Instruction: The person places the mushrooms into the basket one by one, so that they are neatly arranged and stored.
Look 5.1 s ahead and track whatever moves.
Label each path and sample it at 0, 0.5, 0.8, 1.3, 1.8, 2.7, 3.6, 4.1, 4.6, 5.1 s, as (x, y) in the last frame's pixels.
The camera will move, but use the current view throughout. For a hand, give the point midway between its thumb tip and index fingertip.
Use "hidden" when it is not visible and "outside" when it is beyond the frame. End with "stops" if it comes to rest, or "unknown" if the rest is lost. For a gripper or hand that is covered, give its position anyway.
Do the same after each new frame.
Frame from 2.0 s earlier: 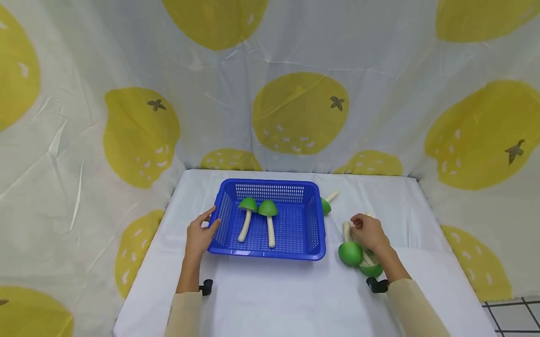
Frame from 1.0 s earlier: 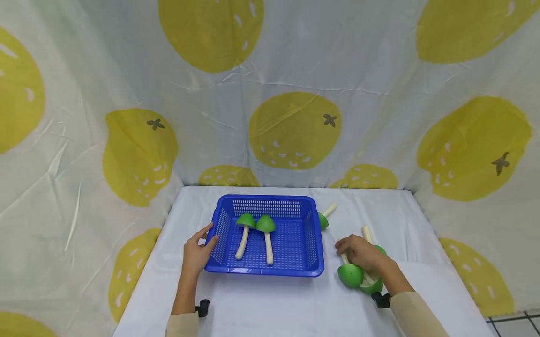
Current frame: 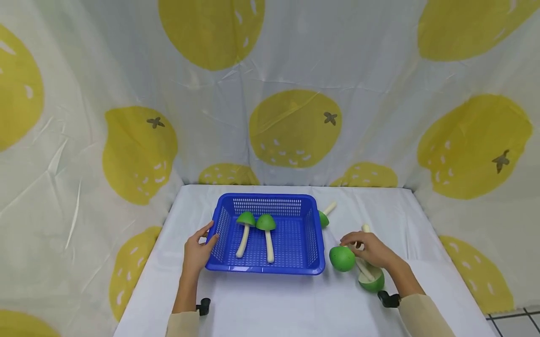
green-capped toy mushroom: (345, 256) (342, 236) (344, 229) (341, 221) (332, 217) (304, 216) (293, 217) (292, 218) (291, 221) (291, 223)
right hand: (351, 249) (353, 243) (352, 239) (349, 231) (339, 227) (310, 226) (298, 226) (297, 227) (296, 229) (297, 232)

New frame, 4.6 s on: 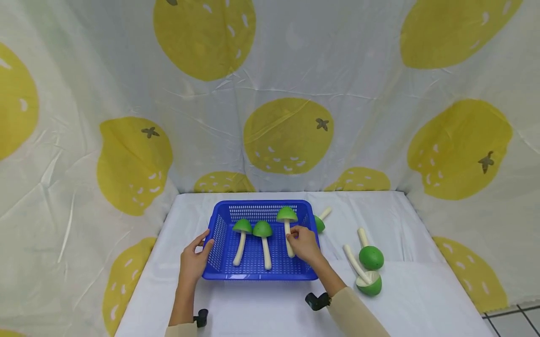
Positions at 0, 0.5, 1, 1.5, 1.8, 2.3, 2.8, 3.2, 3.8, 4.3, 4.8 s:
green-capped toy mushroom: (288, 226) (287, 228) (287, 231) (287, 232) (285, 236) (288, 237) stops
right hand: (293, 234) (293, 237) (292, 240) (293, 242) (293, 245) (293, 251) (293, 248) (293, 243) (299, 230) (331, 221) (350, 222)

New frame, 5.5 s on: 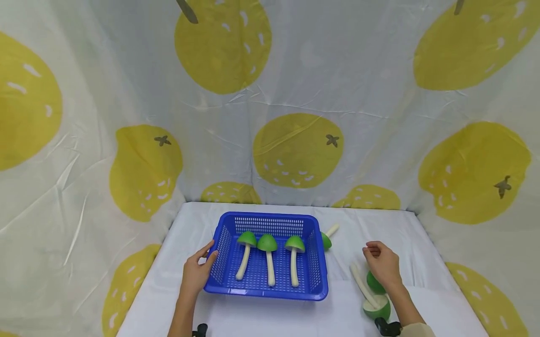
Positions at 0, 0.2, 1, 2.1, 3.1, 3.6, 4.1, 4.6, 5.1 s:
green-capped toy mushroom: (375, 275) (375, 275) (377, 273) (377, 268) (356, 255) (340, 253) (332, 252) (322, 253) (314, 254)
right hand: (372, 248) (379, 250) (384, 261) (384, 259) (362, 242) (346, 240) (336, 238) (326, 238) (317, 240)

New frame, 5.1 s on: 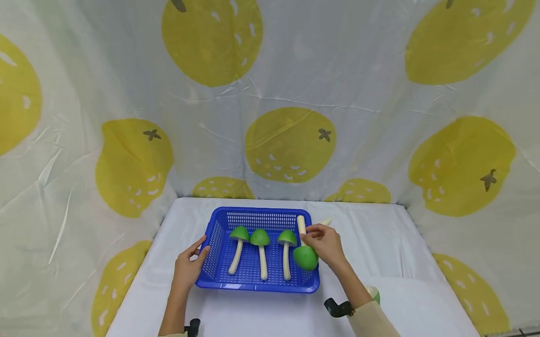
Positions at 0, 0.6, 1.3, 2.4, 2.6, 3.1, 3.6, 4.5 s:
green-capped toy mushroom: (305, 249) (288, 251) (269, 252) (250, 260) stops
right hand: (309, 235) (293, 238) (274, 240) (255, 246) (254, 246) (253, 249) (252, 250) (260, 248)

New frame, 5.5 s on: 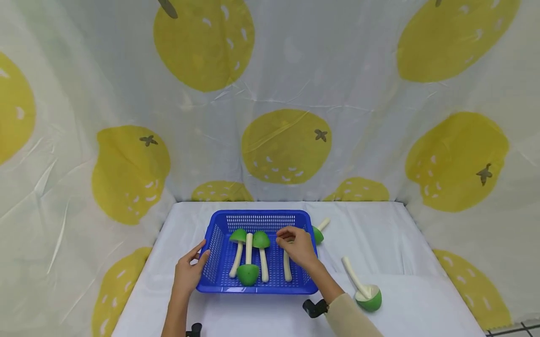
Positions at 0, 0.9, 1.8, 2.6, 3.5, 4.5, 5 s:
right hand: (282, 239) (316, 234) (354, 238) (364, 249) (359, 270) (360, 270) (360, 262)

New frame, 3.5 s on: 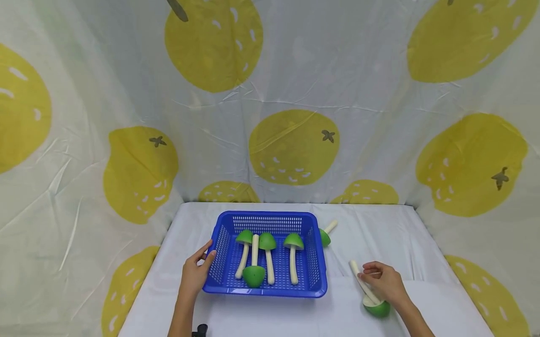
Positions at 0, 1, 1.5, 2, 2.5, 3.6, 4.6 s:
green-capped toy mushroom: (370, 295) (371, 292) (369, 286) (359, 277) (351, 267) (313, 251) (292, 256)
right hand: (367, 274) (368, 274) (368, 266) (362, 255) (356, 247) (317, 231) (294, 238)

